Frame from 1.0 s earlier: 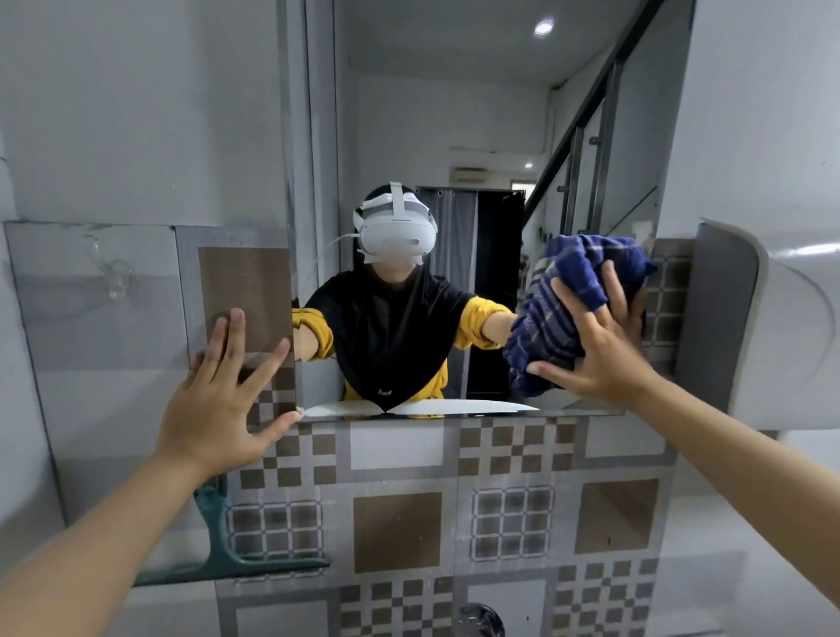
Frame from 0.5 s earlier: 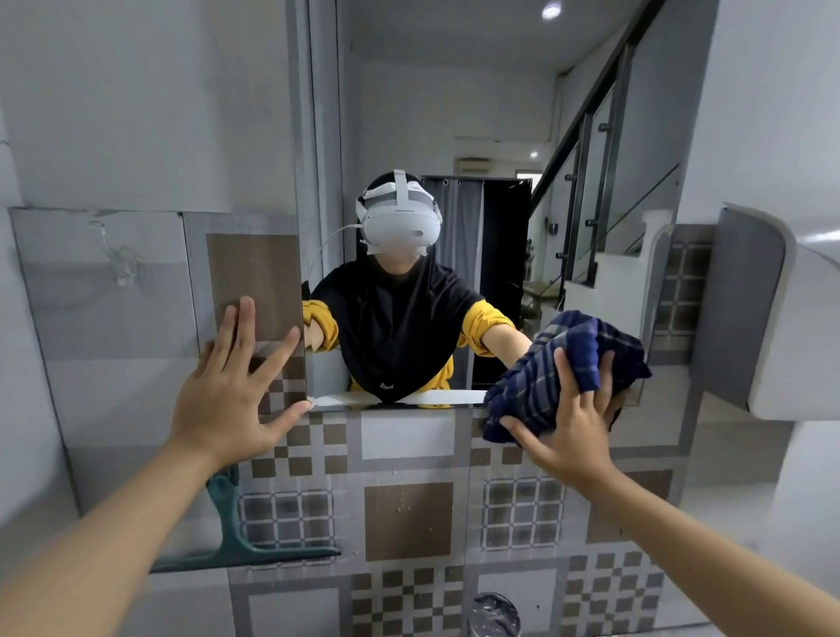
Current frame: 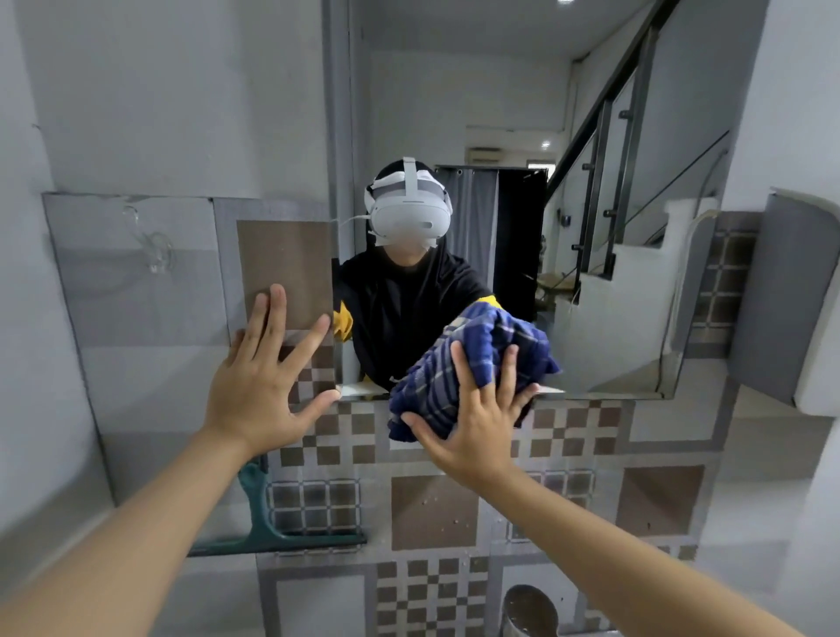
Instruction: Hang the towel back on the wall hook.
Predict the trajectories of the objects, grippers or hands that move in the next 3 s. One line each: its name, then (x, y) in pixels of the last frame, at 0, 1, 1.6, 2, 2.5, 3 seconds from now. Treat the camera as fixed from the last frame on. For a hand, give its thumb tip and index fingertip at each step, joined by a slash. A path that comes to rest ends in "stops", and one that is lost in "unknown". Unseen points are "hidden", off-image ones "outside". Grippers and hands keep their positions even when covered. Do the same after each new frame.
blue plaid towel: (472, 369) (166, 425) (151, 423) (148, 396) (145, 277) (160, 298)
left hand: (338, 389)/(323, 314) (177, 361)/(170, 354) (149, 334)/(150, 335) (103, 328)/(127, 313) (48, 230)/(97, 195) (120, 227)/(129, 216)
right hand: (406, 410)/(459, 338) (215, 391)/(214, 334) (170, 363)/(183, 346) (218, 333)/(175, 336) (169, 219)/(138, 193) (141, 223)/(161, 219)

